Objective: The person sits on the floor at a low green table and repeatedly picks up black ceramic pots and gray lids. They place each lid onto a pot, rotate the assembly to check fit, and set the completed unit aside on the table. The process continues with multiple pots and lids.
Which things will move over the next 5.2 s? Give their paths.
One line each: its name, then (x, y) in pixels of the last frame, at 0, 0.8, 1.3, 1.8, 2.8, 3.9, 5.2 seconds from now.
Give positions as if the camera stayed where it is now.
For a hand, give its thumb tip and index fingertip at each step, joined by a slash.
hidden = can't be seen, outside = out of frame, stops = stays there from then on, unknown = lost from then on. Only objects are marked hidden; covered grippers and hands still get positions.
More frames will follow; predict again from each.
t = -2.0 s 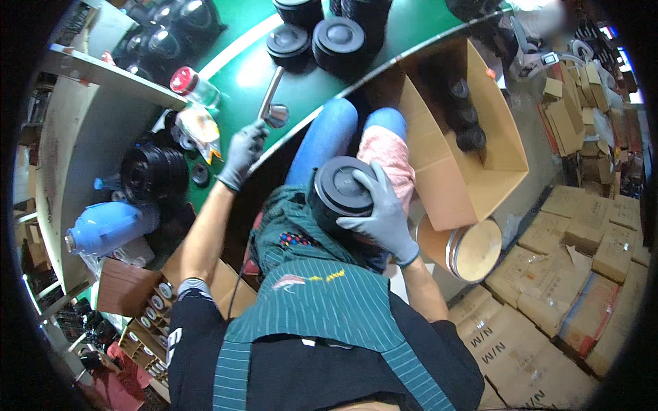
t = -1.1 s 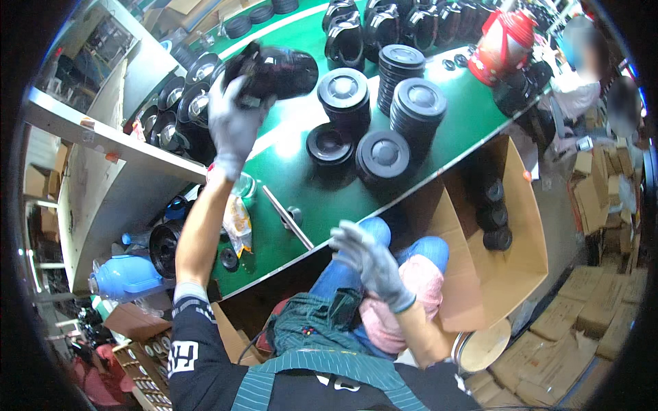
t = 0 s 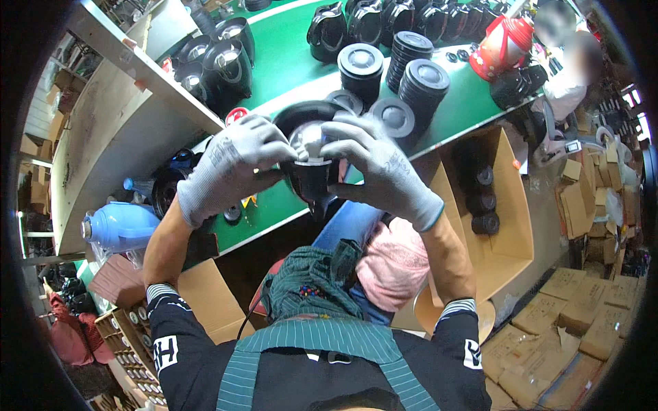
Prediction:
metal T-handle wrench: (289, 157) (289, 157) (289, 157) (289, 157) (289, 157) (289, 157) (367, 187)
glossy black pot: (311, 154) (298, 190) (309, 196) (319, 208) (340, 223) (345, 240) (372, 267)
round dark gray lid: (392, 118) (393, 119) (356, 172) (381, 218) (401, 239) (405, 254) (382, 246)
left hand: (276, 173)/(290, 154) (270, 200)/(279, 186) (299, 214)/(302, 186) (271, 192)/(289, 184) (315, 210)/(327, 190) (319, 225)/(329, 202) (361, 215)/(369, 190)
right hand: (338, 187)/(332, 148) (376, 132)/(404, 110) (344, 219)/(353, 157) (392, 237)/(394, 186) (405, 225)/(392, 211) (420, 242)/(405, 207) (446, 240)/(421, 203)

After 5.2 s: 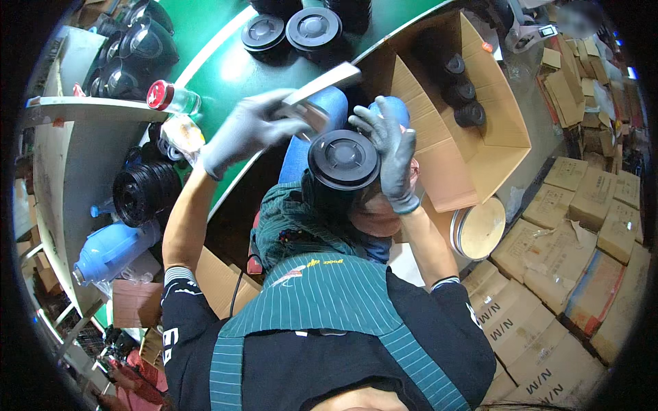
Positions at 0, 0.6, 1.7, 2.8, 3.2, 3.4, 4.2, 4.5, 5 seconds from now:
metal T-handle wrench: (308, 101) (333, 146) (345, 154) (254, 121) (230, 114) stops
glossy black pot: (337, 187) (319, 190) (319, 190) (229, 82) outside outside outside outside hidden
round dark gray lid: (343, 159) (322, 173) (325, 176) (262, 31) hidden hidden hidden hidden hidden
glossy black pot: (148, 49) (148, 49) (148, 49) (148, 49) (148, 49) (148, 49) outside (207, 58) (275, 147)
left hand: (305, 132)/(308, 102) (409, 205)/(403, 136) (344, 75)/(356, 100) (226, 124)/(196, 109) outside outside outside (177, 96)/(176, 77) (234, 180)/(213, 154)
right hand: (415, 132)/(377, 100) (323, 95)/(294, 94) (344, 242)/(328, 201) (343, 84)/(304, 93) (351, 135)/(309, 156) (322, 149)/(293, 164) (299, 142)/(284, 115) (245, 114)/(205, 62) (305, 188)/(313, 159)

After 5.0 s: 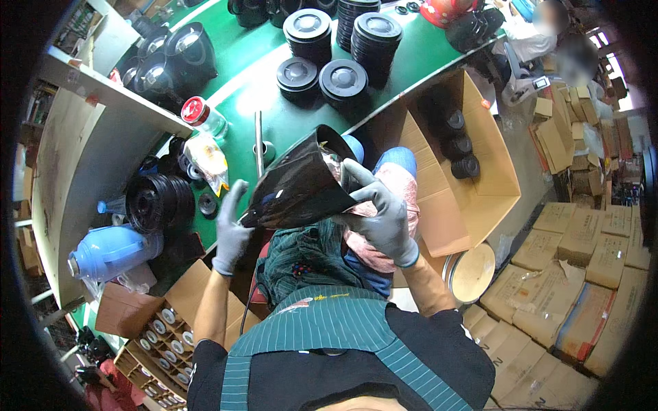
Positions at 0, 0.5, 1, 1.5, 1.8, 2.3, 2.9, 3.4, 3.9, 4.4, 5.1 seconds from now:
metal T-handle wrench: (261, 149) (261, 149) (261, 149) (261, 149) (261, 149) (261, 149) (261, 149) (261, 149) (261, 149) (346, 154) (371, 215)
glossy black pot: (302, 183) (278, 191) (277, 195) (295, 197) (306, 191) (308, 196) (314, 210) (315, 203) (376, 206) (346, 236) (342, 246)
round dark gray lid: (342, 79) (347, 78) (321, 142) (352, 187) (365, 186) (372, 196) (382, 216) (395, 216) (416, 184) (359, 211) (360, 233)
left hand: (258, 208)/(240, 180) (274, 207)/(270, 182) (276, 213)/(275, 190) (274, 202)/(283, 188) (270, 187)/(275, 165) (271, 191)/(271, 164) (276, 200)/(277, 182) (285, 194)/(287, 180) (326, 220)/(341, 192) (315, 168)/(327, 142) (348, 176)/(353, 161)
right hand: (334, 222)/(347, 198) (329, 108)/(348, 76) (322, 185)/(321, 124) (364, 234)/(349, 179) (376, 185)/(361, 169) (380, 198)/(373, 164) (378, 249)/(385, 163) (399, 254)/(412, 170) (417, 206)/(409, 175) (417, 189)/(387, 159) (411, 198)/(389, 208)

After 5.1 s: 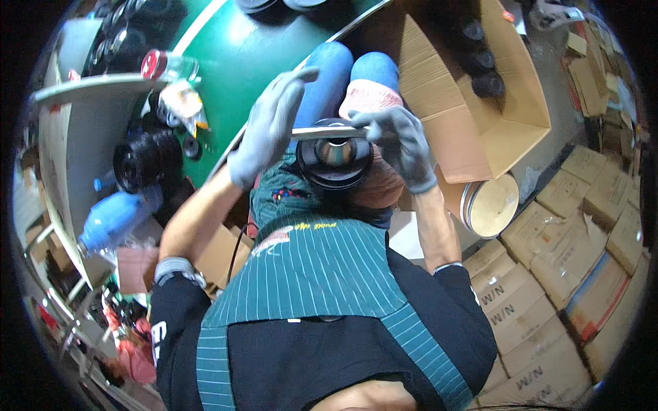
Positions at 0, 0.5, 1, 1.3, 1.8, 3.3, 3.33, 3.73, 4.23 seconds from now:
metal T-handle wrench: (331, 139) (335, 139) (323, 166) (323, 146) (324, 116) (224, 66) (227, 67) (229, 71) (232, 76)
glossy black pot: (334, 180) (334, 180) (334, 180) (334, 180) (334, 180) (326, 166) (330, 158) (247, 39) outside
round dark gray lid: (334, 159) (327, 145) (324, 158) (328, 154) (335, 147) (326, 144) (331, 136) outside hidden
left hand: (304, 92)/(318, 74) (422, 102)/(427, 120) (292, 87)/(284, 86) (336, 147)/(310, 144) (337, 141)/(296, 144) (232, 76)/(223, 75) (231, 77)/(222, 76) (243, 90)/(206, 68) outside
right hand: (397, 114)/(368, 127) (281, 222)/(304, 211) (389, 55)/(319, 44) (362, 43)/(307, 44) (341, 63)/(317, 68) (331, 189)/(342, 129) (331, 190)/(343, 126) (332, 15)/(302, 15) (327, 101)/(301, 112)

